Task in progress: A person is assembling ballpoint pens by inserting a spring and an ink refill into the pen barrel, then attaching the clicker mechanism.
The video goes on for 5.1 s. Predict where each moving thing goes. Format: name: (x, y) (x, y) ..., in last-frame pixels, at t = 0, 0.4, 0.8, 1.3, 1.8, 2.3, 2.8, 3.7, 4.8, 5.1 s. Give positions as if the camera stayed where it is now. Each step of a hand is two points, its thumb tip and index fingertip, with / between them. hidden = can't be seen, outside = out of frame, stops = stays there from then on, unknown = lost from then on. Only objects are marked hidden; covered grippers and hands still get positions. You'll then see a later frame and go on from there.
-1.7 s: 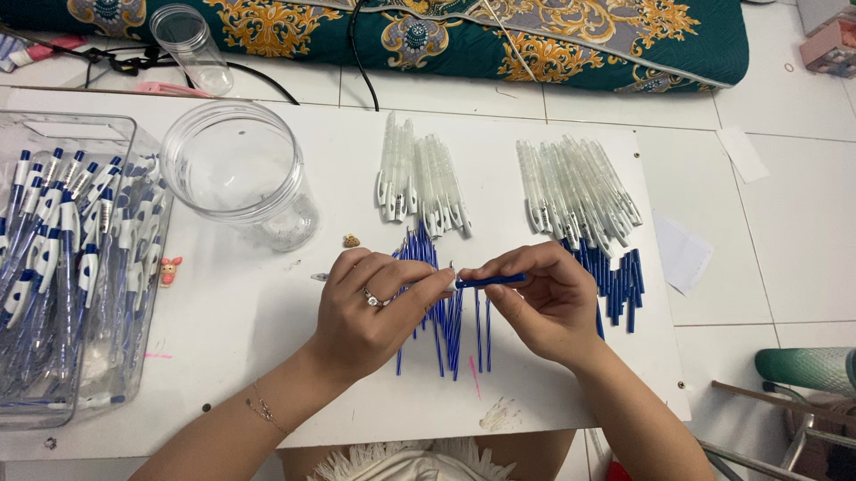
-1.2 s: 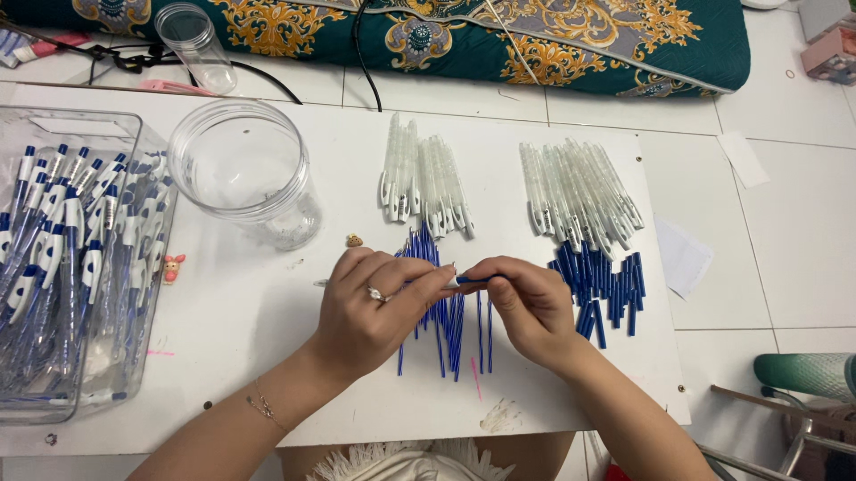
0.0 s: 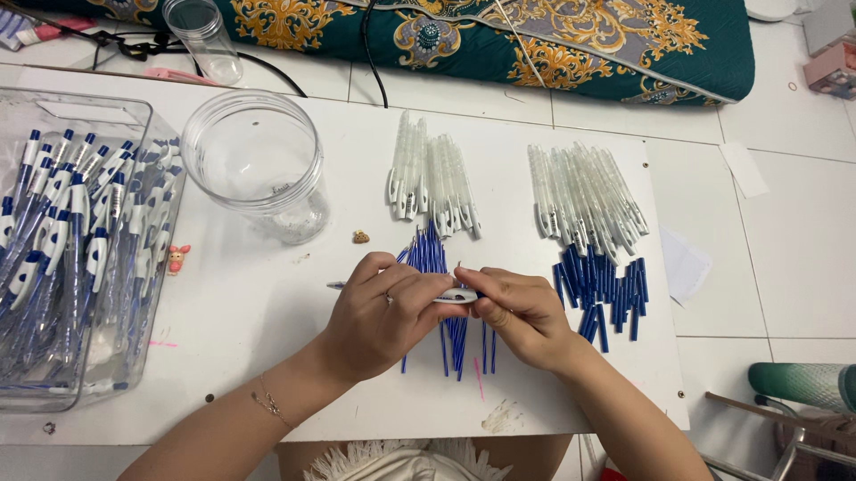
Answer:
clear pen barrel with white clip: (404, 290) (244, 257) (56, 218) hidden hidden hidden hidden hidden hidden hidden
large clear plastic jar: (261, 168) (261, 168) (261, 168) (279, 180) (261, 191) (256, 195) (261, 183) (254, 178) stops
bunch of small metal springs: hidden hidden hidden hidden hidden hidden (274, 191) (335, 128) (469, 254) (484, 269)
left hand: (457, 306)/(449, 285) (155, 191)/(128, 199) (79, 206)/(51, 188) (287, 215)/(307, 191) (290, 230)/(309, 204) (285, 229)/(302, 215) (265, 206)/(276, 207) (324, 111)/(325, 97) (483, 258)/(489, 258) (472, 262)/(477, 259)
right hand: (487, 297)/(461, 271) (475, 308)/(475, 245) (457, 316)/(438, 281) (457, 315)/(438, 292) (452, 317)/(433, 299) (454, 312)/(435, 298) (454, 309)/(437, 297) (466, 300)/(450, 283) (501, 278)/(494, 256) (491, 279)/(485, 252)

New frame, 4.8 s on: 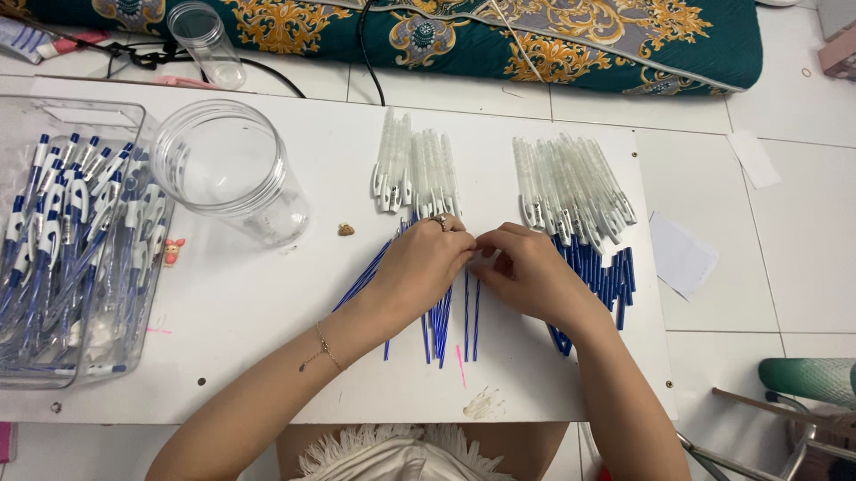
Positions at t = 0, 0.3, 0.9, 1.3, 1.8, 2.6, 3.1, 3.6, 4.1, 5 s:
bunch of small metal springs: (439, 246) (460, 260) (455, 253) (448, 254) stops
blue ink refill: (476, 317) (476, 317) (476, 317) (476, 317) (476, 317) (476, 317) (476, 317) (487, 317) (507, 287) (481, 251)
left hand: (463, 251)/(470, 250) (453, 255)/(458, 251) (441, 252)/(443, 250) (441, 249)/(442, 247) (442, 246)/(442, 242) (439, 238)/(443, 231) (452, 243)/(462, 233) (444, 236)/(454, 234) stops
right hand: (481, 270)/(476, 248) (472, 271)/(466, 245) (461, 262)/(455, 248) (463, 252)/(454, 245) (465, 249)/(454, 245) (457, 252)/(451, 250) (465, 243)/(465, 241) (490, 290)/(498, 291) (499, 261)/(504, 263) (483, 248)/(475, 247)

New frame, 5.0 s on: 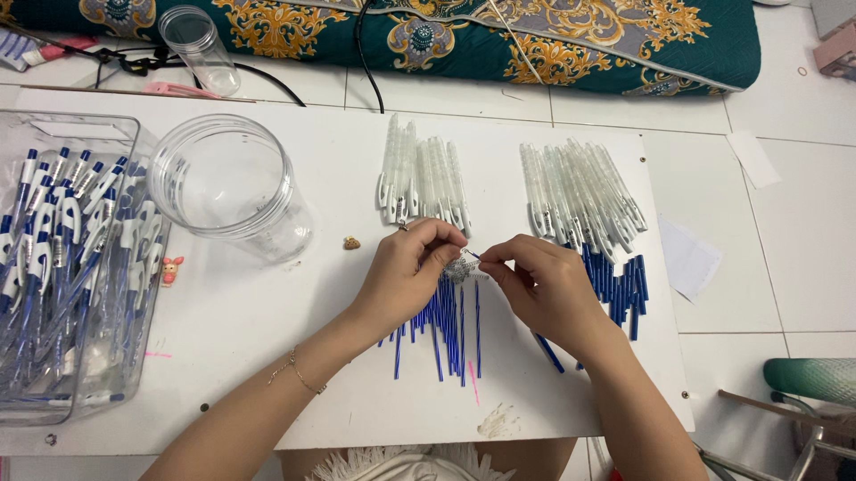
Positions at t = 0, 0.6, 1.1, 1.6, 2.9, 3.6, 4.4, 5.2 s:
blue ink refill: (492, 265) (485, 263) (507, 233) (428, 189) (430, 206) hidden hidden hidden
clear pen barrel with white clip: hidden hidden hidden (462, 215) (497, 276) (463, 272) (448, 269) (447, 277)
dark blue pen clicker: (550, 353) (550, 353) (550, 353) (550, 353) (550, 353) (550, 351) (566, 258) (521, 256)
left hand: (453, 244)/(461, 245) (459, 249)/(468, 251) (469, 264)/(490, 255) (449, 227)/(457, 222) (464, 244)/(468, 233) (468, 260)/(475, 244) (480, 270)/(493, 252) (479, 271)/(495, 256)
right hand: (494, 261)/(486, 261) (489, 260)/(483, 259) (480, 268)/(479, 256) (483, 245)/(471, 228) (477, 266)/(479, 254) (539, 333)/(554, 333) (568, 266)/(583, 249) (528, 257)/(517, 235)

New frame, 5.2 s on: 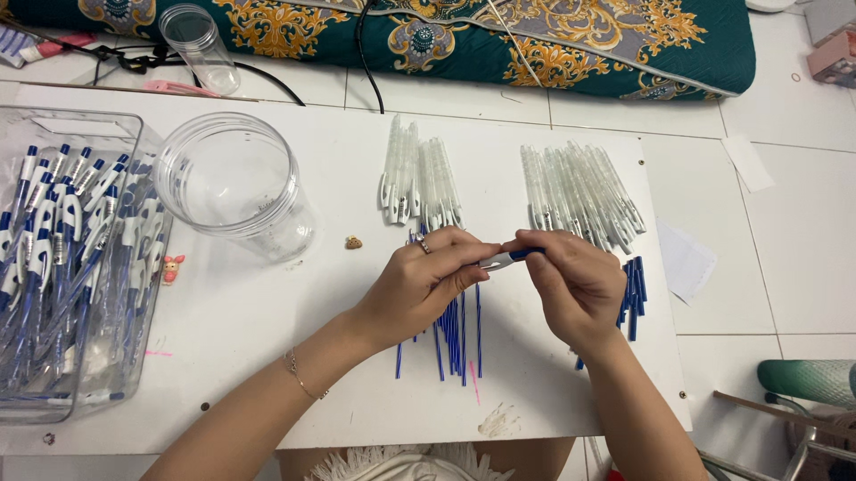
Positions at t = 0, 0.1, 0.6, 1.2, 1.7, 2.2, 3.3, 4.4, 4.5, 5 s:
clear pen barrel with white clip: (452, 273) (454, 272) (424, 249) (40, 229) hidden hidden hidden hidden hidden hidden
dark blue pen clicker: (526, 253) (517, 255) (483, 236) hidden hidden hidden hidden hidden hidden hidden
blue ink refill: hidden hidden hidden hidden hidden (377, 326) (431, 268) (454, 274) (452, 274) (453, 281)
left hand: (483, 267)/(500, 253) (486, 274)/(497, 255) (454, 258)/(466, 228) (78, 245)/(75, 223) (366, 268)/(359, 281) (386, 272)/(378, 272) (454, 271)/(458, 276) (470, 297)/(462, 293) (469, 293)/(461, 290) (470, 301)/(465, 294)
right hand: (532, 254)/(521, 232) (522, 256)/(509, 235) (529, 258)/(523, 209) (470, 276)/(462, 264) (463, 275)/(459, 267) (468, 275)/(458, 264) (469, 264)/(459, 256) (487, 257)/(470, 256) (487, 258)/(470, 256) (475, 267)/(459, 264)

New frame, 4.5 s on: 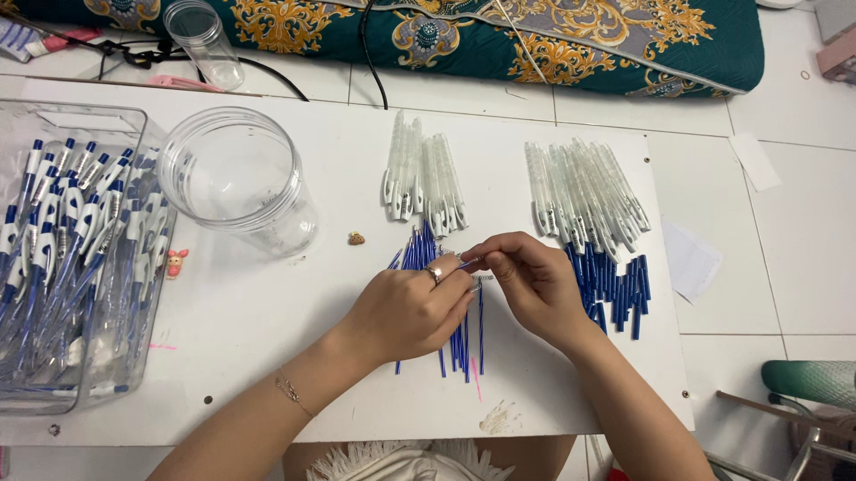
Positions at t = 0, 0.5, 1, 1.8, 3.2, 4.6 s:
clear pen barrel with white clip: hidden hidden (454, 183) (537, 217) (536, 231) (425, 263)
left hand: (469, 290)/(460, 287) (470, 298)/(465, 291) (457, 300)/(461, 293) (457, 303)/(459, 294) (405, 273)/(410, 298) (456, 264)/(443, 284)
right hand: (487, 255)/(471, 253) (475, 264)/(459, 261) (478, 238)/(464, 219) (501, 241)/(490, 229) (544, 234)/(520, 236) (523, 265)/(512, 252)

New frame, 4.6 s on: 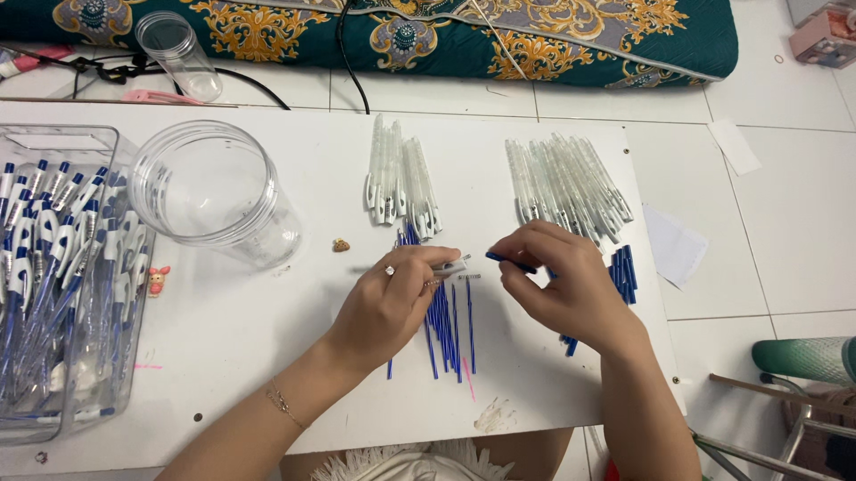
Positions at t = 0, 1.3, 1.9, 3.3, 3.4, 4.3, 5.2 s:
dark blue pen clicker: (511, 262) (466, 278) (465, 269) hidden hidden hidden hidden
blue ink refill: hidden hidden hidden hidden hidden (477, 255) (465, 208)
left hand: (439, 269)/(427, 290) (447, 268)/(427, 295) (440, 264)/(417, 293) outside unknown
right hand: (507, 266)/(495, 254) (469, 278)/(459, 267) (472, 263)/(468, 264) (455, 276)/(448, 258) (461, 272)/(450, 258) (463, 276)/(459, 272) (470, 252)/(448, 233)

